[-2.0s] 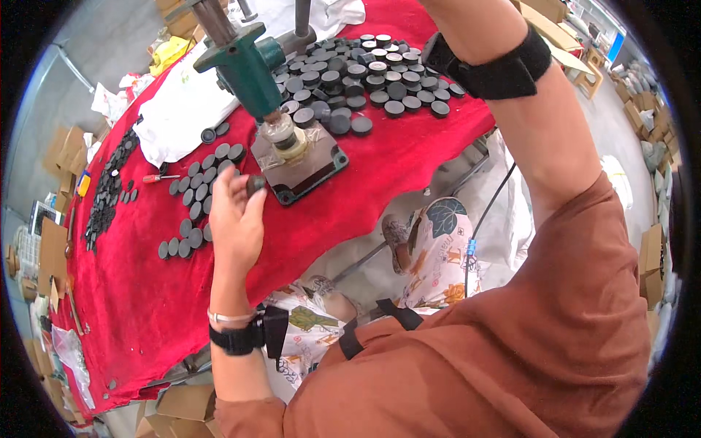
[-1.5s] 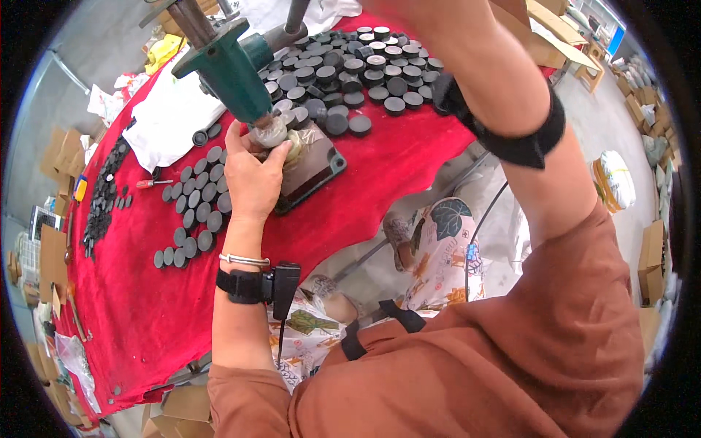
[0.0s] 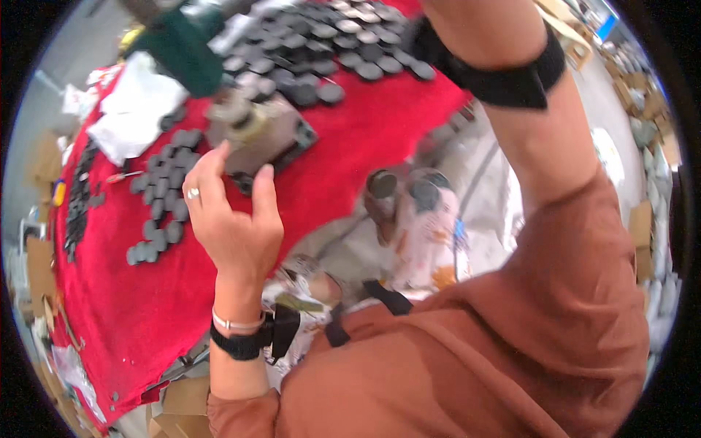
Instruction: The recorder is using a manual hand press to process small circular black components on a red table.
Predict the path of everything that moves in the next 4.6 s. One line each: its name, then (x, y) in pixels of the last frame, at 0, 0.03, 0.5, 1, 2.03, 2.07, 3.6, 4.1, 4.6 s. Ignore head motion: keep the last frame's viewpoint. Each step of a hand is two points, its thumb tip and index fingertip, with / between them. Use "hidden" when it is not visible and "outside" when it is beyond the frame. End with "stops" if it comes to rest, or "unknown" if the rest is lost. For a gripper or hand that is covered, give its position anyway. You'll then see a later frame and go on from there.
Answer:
black round cap: hidden hidden hidden hidden hidden hidden (198, 233) (204, 206) (232, 160)
left hand: (260, 174)/(229, 147) (281, 188)/(250, 157) (368, 228)/(373, 212) (308, 250)/(317, 238) (241, 251)/(243, 242) (240, 251)/(242, 242) (256, 325)/(262, 309) (213, 212)/(193, 205) (239, 171)/(213, 150)

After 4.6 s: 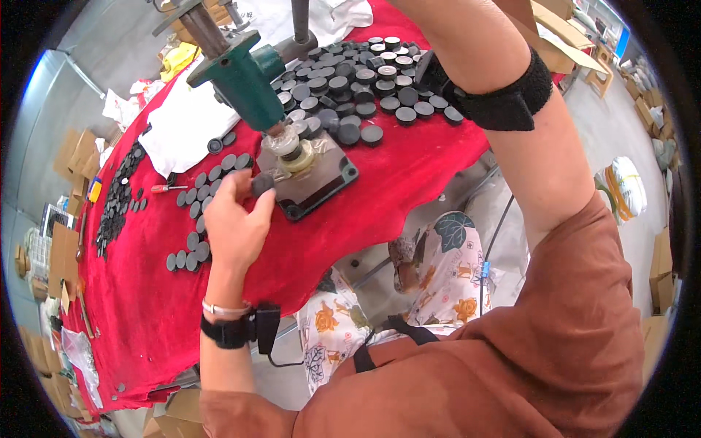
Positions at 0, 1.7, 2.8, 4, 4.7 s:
press lever with red ball knob: (301, 18) (274, 40) (334, 107) (269, 41) (332, 102)
black round cap: (262, 184) (278, 154) hidden hidden hidden
black round cap: hidden (230, 191) (264, 158) hidden hidden
left hand: (267, 194)/(246, 174) (241, 197)/(233, 177) (255, 177)/(229, 155) (266, 163)/(244, 137) (256, 166)/(231, 145)
right hand: outside outside (330, 140)/(360, 123) outside (326, 145)/(360, 123)

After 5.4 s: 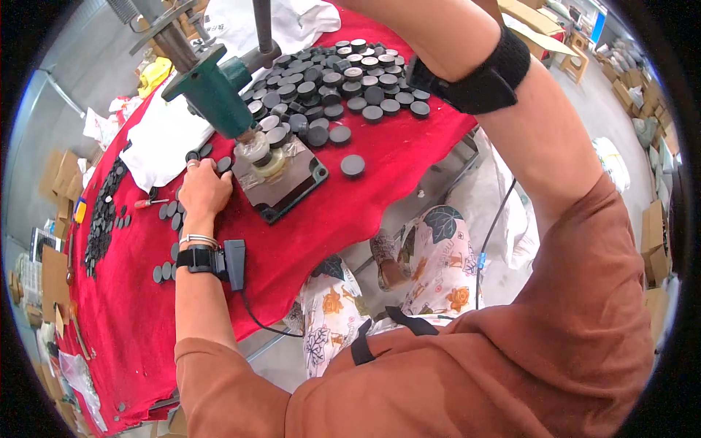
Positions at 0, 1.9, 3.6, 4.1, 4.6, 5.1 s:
press lever with red ball knob: (263, 22) (271, 47) hidden (331, 92) (323, 74) (257, 24)
black round cap: hidden hidden hidden hidden (210, 156) (223, 163)
left hand: (228, 174)/(214, 165) (270, 156)/(223, 141) (267, 160)/(233, 141) (254, 169)/(220, 150) (218, 163)/(213, 154) (230, 170)/(211, 152)

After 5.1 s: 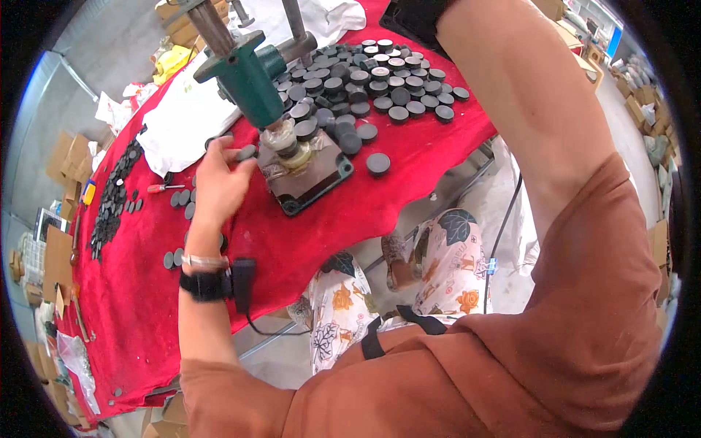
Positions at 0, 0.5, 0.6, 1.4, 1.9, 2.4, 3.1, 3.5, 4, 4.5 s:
black round cap: (246, 152) (283, 152) stops
left hand: (250, 160)/(231, 141) (286, 156)/(254, 133) (286, 156)/(252, 133) (282, 170)/(250, 140) (274, 164)/(260, 151) (275, 168)/(267, 160) (271, 169)/(265, 162) (272, 169)/(265, 161) (265, 166)/(257, 156) (259, 165)/(249, 153)

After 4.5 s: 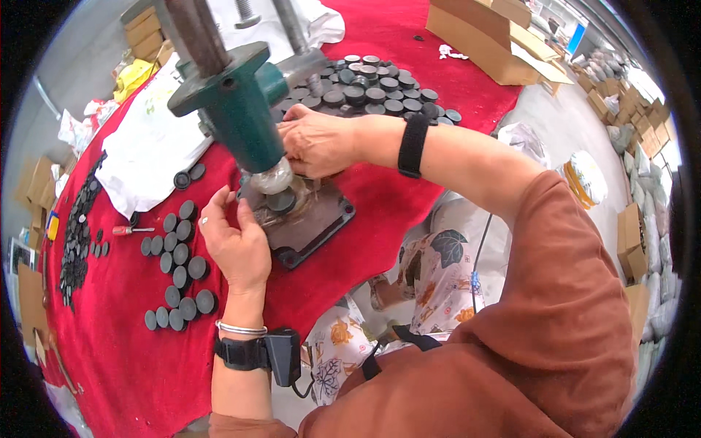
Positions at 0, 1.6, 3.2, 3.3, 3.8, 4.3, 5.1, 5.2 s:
press lever with red ball knob: (289, 22) (291, 34) (444, 163) (462, 125) (304, 28) (299, 19) (481, 117) (419, 34)
black round cap: hidden (222, 213) (286, 195) (286, 195) (286, 195) hidden hidden hidden
black round cap: hidden hidden (223, 337) (215, 326) (215, 279) (329, 226) (345, 233) (345, 233)
left hand: (240, 203)/(228, 190) (224, 219)/(211, 196) (218, 272)/(194, 263) (215, 275)/(191, 271) (208, 251)/(181, 249) (276, 193)/(229, 173) (213, 291)/(195, 281) (214, 286)/(196, 273)
right hand: (283, 173)/(259, 168) outside (445, 180)/(479, 175) (469, 96)/(486, 94) unknown

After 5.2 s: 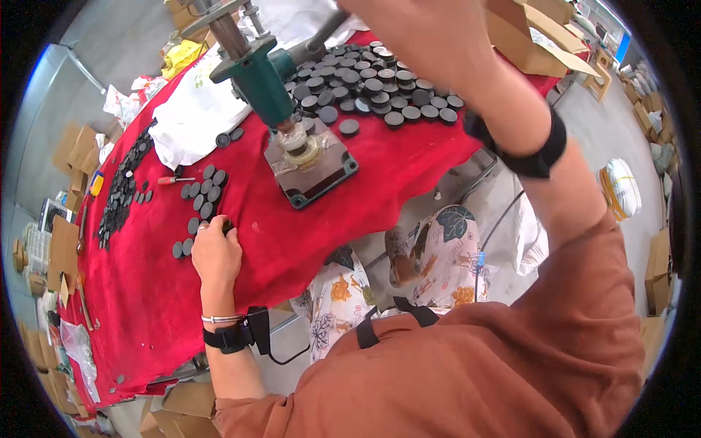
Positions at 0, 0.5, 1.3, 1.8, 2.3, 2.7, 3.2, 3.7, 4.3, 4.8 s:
press lever with red ball knob: (332, 24) (311, 20) (366, 90) (311, 25) (310, 23) (322, 37) (364, 90) (324, 27) (364, 75) (364, 90)
black round cap: (227, 227) (280, 163) (290, 154) (295, 149) hidden hidden hidden hidden hidden hidden
black round cap: hidden (218, 177) (219, 178) (238, 168) (279, 163) (279, 159) hidden hidden hidden hidden
black round cap: hidden hidden hidden hidden (213, 193) (213, 193) (215, 190) (289, 160) (281, 154) hidden
left hand: (235, 228)/(222, 216) (296, 159)/(268, 139) (234, 181)/(219, 173) (250, 172)/(231, 161) (297, 157)/(262, 136) (301, 152)/(258, 134) (227, 191)/(208, 184) (298, 167)/(263, 146) (307, 153)/(257, 133) (218, 172)/(208, 171)
right hand: outside outside (387, 126)/(406, 121) outside outside outside (382, 135)/(405, 126) outside (383, 99)/(401, 89) (389, 129)/(410, 123)

